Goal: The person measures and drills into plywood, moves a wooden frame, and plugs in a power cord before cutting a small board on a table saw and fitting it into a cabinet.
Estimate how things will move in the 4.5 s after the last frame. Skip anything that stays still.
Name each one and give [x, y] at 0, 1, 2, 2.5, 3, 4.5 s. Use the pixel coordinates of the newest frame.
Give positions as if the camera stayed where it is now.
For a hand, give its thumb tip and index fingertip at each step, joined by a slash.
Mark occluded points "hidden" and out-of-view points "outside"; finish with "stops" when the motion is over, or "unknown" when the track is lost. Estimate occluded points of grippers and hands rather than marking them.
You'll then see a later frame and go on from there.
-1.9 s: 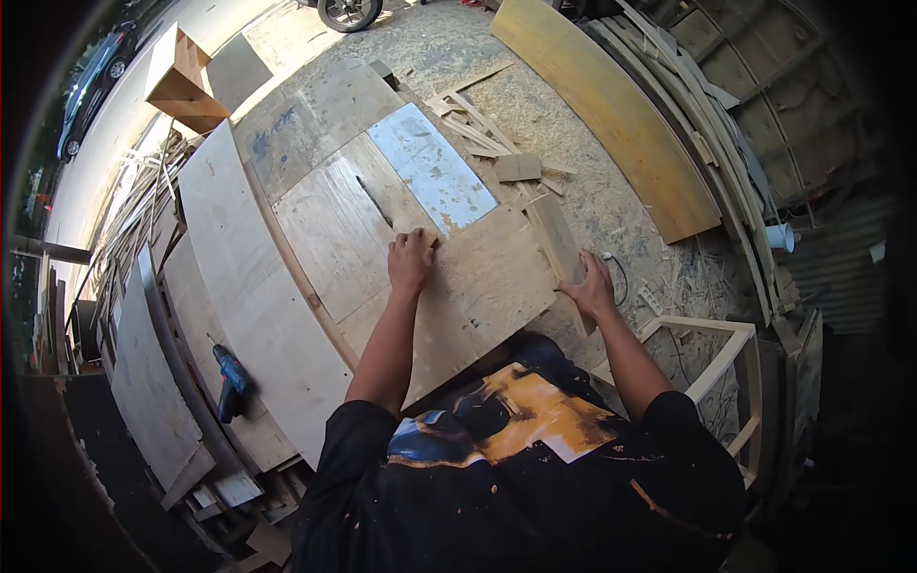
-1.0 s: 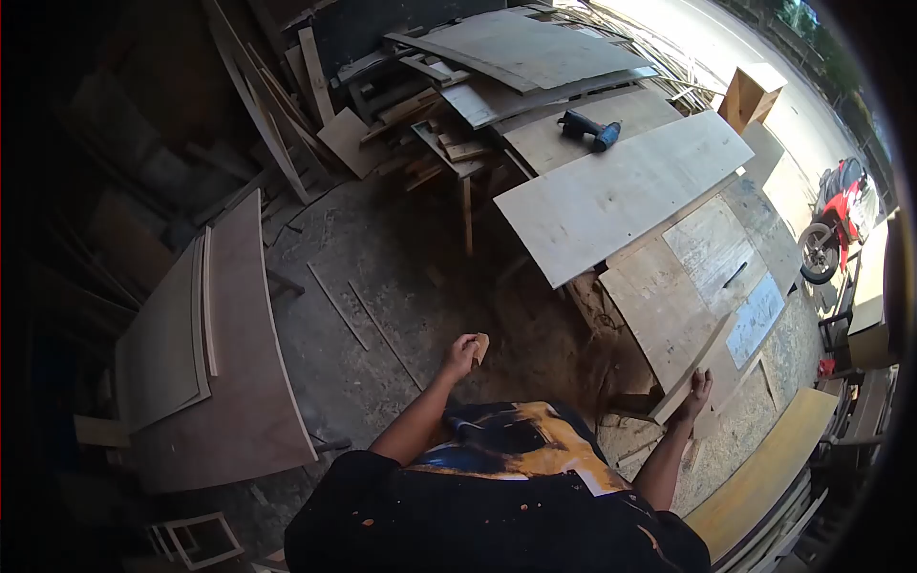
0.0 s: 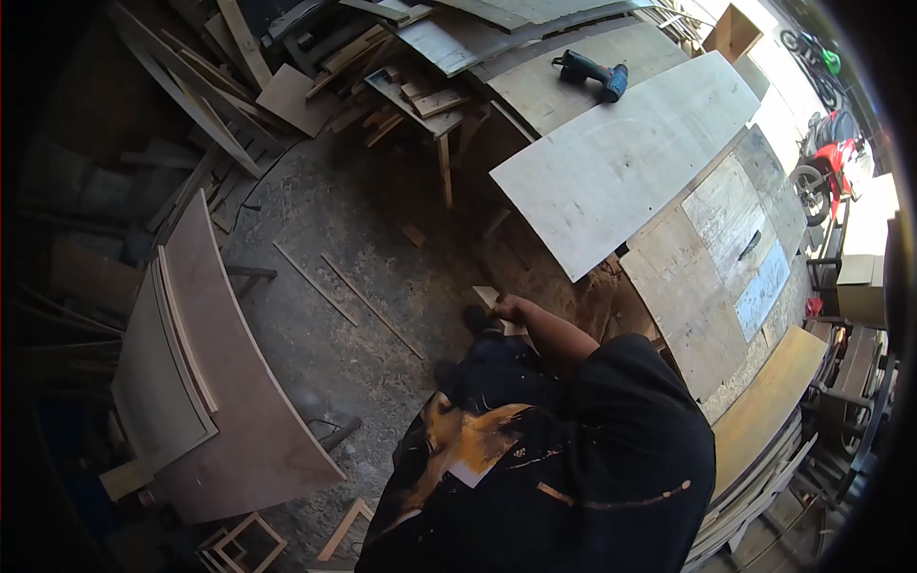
short pale wooden plank: [499, 308] [571, 420] hidden hidden hidden hidden
small tan wood block: [375, 428] [432, 418] [409, 486] hidden hidden hidden
large wooden frame: [344, 541] [344, 541] [344, 541] [344, 541] [344, 541] outside
left hand: [402, 441]/[410, 444] [431, 413]/[432, 414] [397, 481]/[407, 476] [426, 490]/[431, 487] [406, 464]/[411, 463] [515, 547]/[526, 553]
right hand: [489, 314]/[498, 308] [559, 420]/[564, 418] [422, 492]/[404, 478] [483, 340]/[476, 329] [393, 370]/[392, 368] [423, 495]/[423, 488]

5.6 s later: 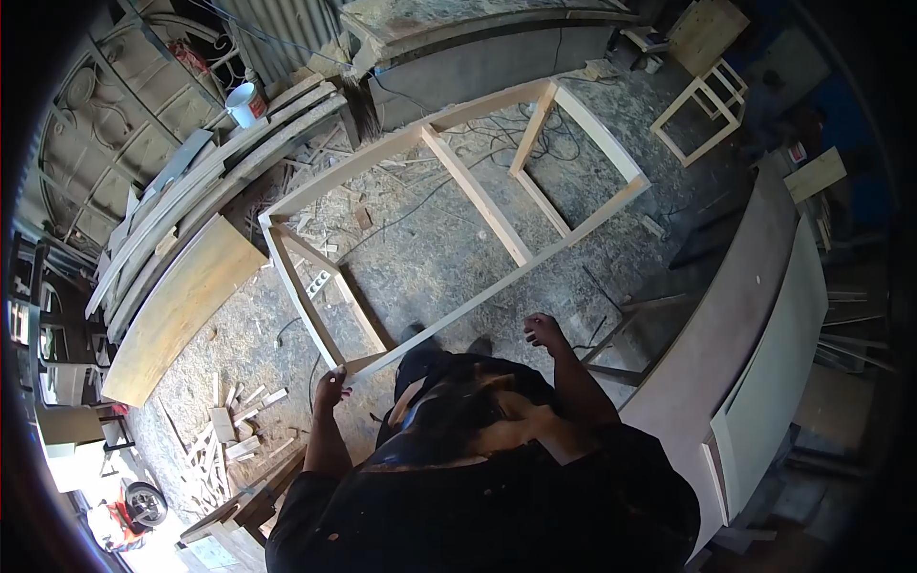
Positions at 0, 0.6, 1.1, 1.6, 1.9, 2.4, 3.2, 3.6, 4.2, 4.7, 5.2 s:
large wooden frame: [447, 222] [444, 212] [439, 214] [440, 216] [440, 184] [422, 154] [420, 160] [421, 156] [441, 154] [455, 141] [433, 145]
left hand: [343, 368]/[345, 376] [344, 369]/[345, 377] [351, 370]/[346, 383] [346, 361]/[335, 360] [337, 322]/[325, 320] [332, 274]/[317, 282] [318, 272]/[317, 282] [323, 284]/[323, 290] [332, 278]/[335, 284] [328, 288]/[325, 286] [489, 351]/[489, 351]
right hand: [526, 318]/[527, 321] [529, 283]/[532, 260] [496, 198]/[502, 196] [463, 187]/[465, 194] [462, 156]/[464, 161] [446, 129]/[447, 133] [450, 119]/[455, 117] [474, 155]/[475, 149] [544, 301]/[547, 300] [580, 312]/[581, 310] [650, 360]/[647, 359]

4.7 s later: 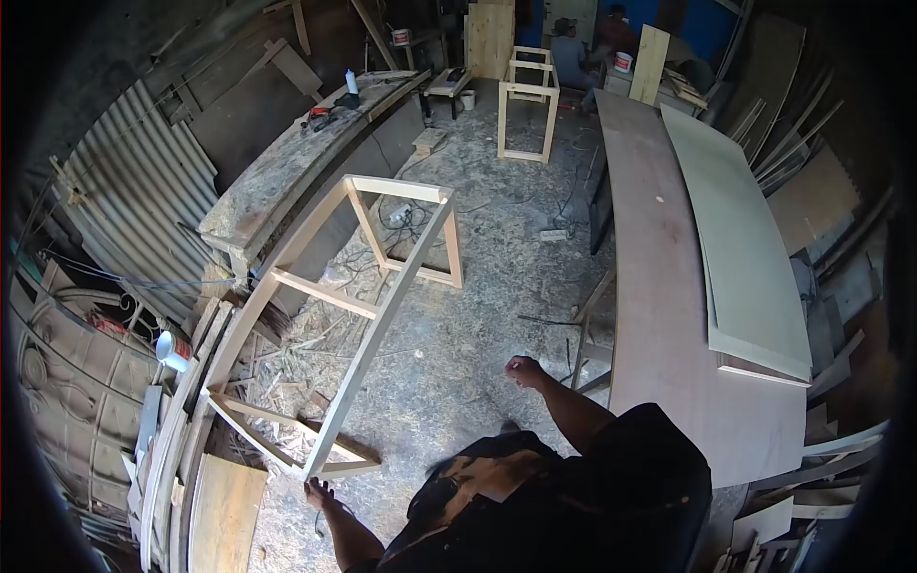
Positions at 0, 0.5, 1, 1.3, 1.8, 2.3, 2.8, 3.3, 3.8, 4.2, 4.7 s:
large wooden frame: [327, 308] [327, 311] [327, 311] [327, 311] [327, 311] [327, 311] [327, 311] [327, 311] [327, 311] [327, 311] [282, 431]
left hand: [307, 476]/[306, 476] [458, 453]/[461, 451] [446, 447]/[447, 445] [470, 475]/[470, 474] [481, 467]/[482, 464] [487, 457]/[489, 452] [487, 438]/[488, 430] [483, 485]/[480, 478] [384, 520]/[395, 520] outside outside
right hand: [506, 373]/[507, 371] [599, 360]/[598, 361] [554, 399]/[555, 397] [555, 385]/[556, 383] [561, 395]/[561, 394] [566, 400]/[567, 400] [555, 396]/[557, 396] [542, 407]/[543, 408] [469, 428]/[468, 426] [367, 461]/[366, 460] [310, 474]/[295, 459]

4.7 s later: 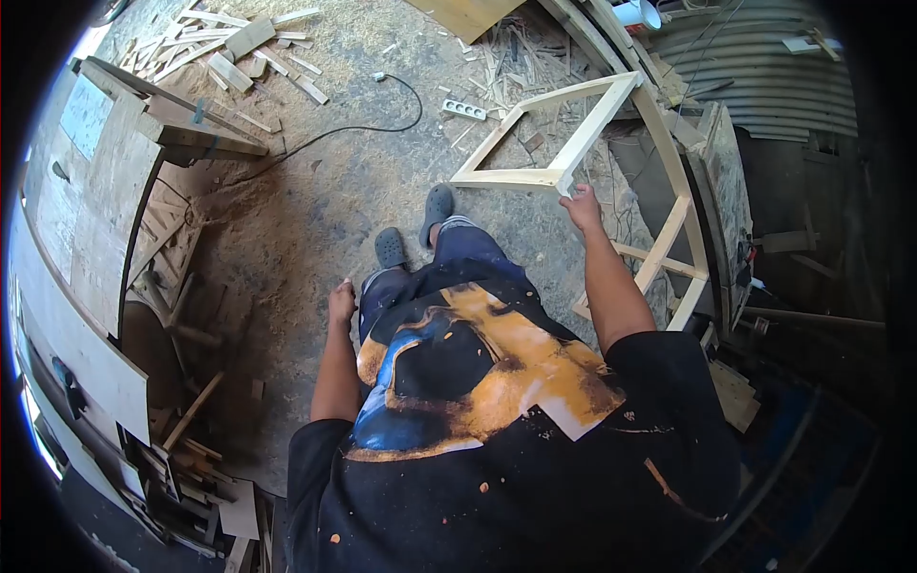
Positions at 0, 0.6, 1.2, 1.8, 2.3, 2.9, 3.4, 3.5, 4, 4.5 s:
large wooden frame: [623, 208] [648, 120] [655, 100] outside stops
left hand: [347, 277]/[354, 293] [354, 182]/[357, 201] [372, 115]/[369, 134] [289, 84]/[294, 99] [295, 119]/[303, 134] [374, 43]/[361, 49] outside outside outside/[361, 9] [346, 19]/[347, 28]
right hand: [561, 200]/[579, 187] [547, 191]/[565, 186] [561, 185]/[572, 181] [506, 44]/[503, 51] [506, 55]/[498, 70] [493, 10]/[487, 21] [500, 13]/[492, 22] [491, 8]/[485, 18] [511, 13]/[507, 20] outside

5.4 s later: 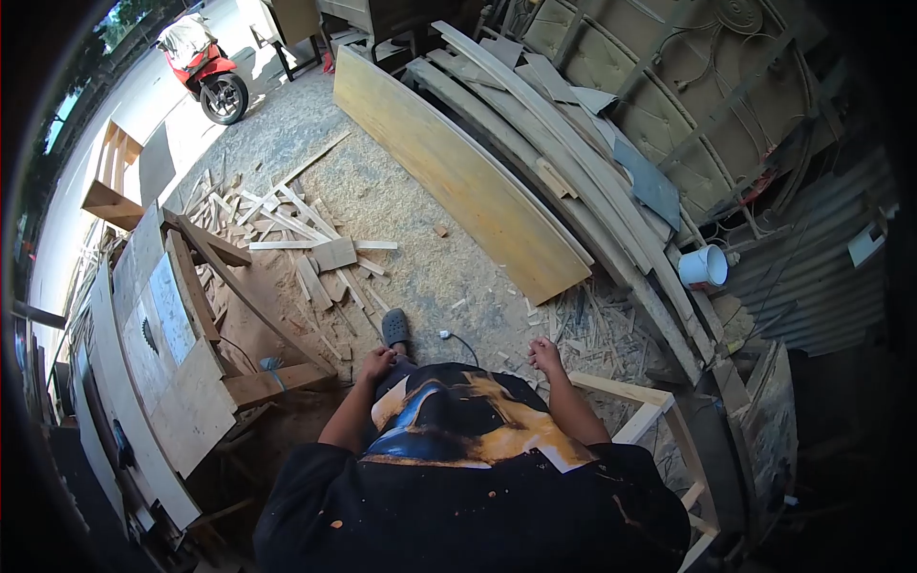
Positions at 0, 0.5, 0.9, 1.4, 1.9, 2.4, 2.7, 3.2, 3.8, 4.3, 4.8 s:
black power cord with white plug: [444, 335] [444, 335] [444, 335] [444, 335] [444, 335] [444, 335] [443, 333] [504, 367] [505, 372] [505, 372] [496, 327]
left hand: [392, 351]/[395, 354] [393, 353]/[396, 357] [391, 356]/[395, 360] [390, 359]/[392, 363] [396, 379]/[393, 378] [402, 363]/[401, 351] [394, 356]/[397, 347] [407, 361]/[410, 352] [412, 363]/[413, 355] [407, 362]/[409, 354] [405, 350]/[405, 345]
right hand: [529, 342]/[529, 344] [531, 350]/[530, 352] [528, 352]/[527, 355] [524, 350]/[523, 352] [495, 349]/[495, 351] [452, 336]/[455, 335] [450, 334]/[448, 329] [501, 366]/[508, 369] [502, 373]/[508, 379] [502, 373]/[510, 377] [458, 329]/[466, 326]

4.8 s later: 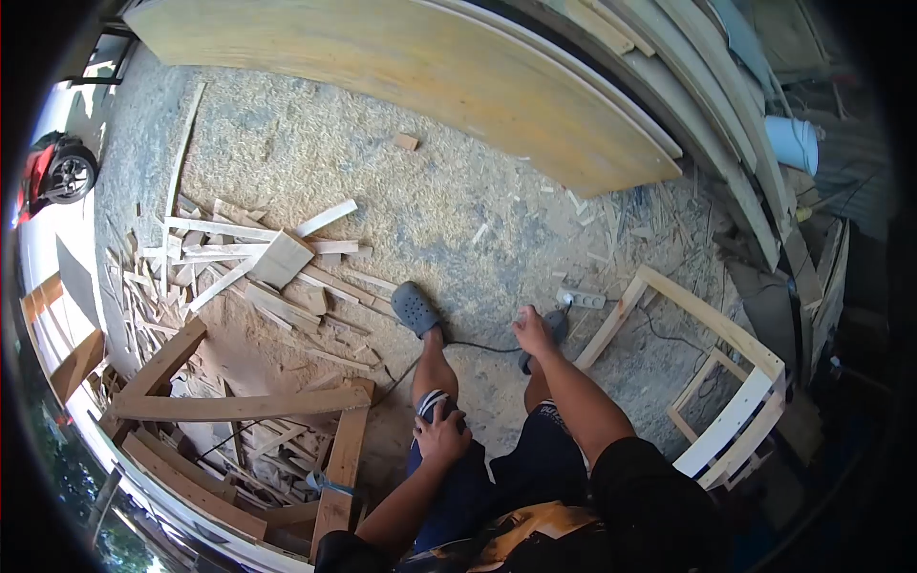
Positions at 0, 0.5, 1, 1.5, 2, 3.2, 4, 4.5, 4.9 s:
left hand: [468, 432]/[461, 415] [287, 407]/[293, 399] [246, 356]/[258, 356] [134, 216]/[154, 218] [166, 255]/[181, 243] outside outside outside outside
right hand: [512, 321]/[521, 309] [279, 79]/[296, 69] outside outside unknown

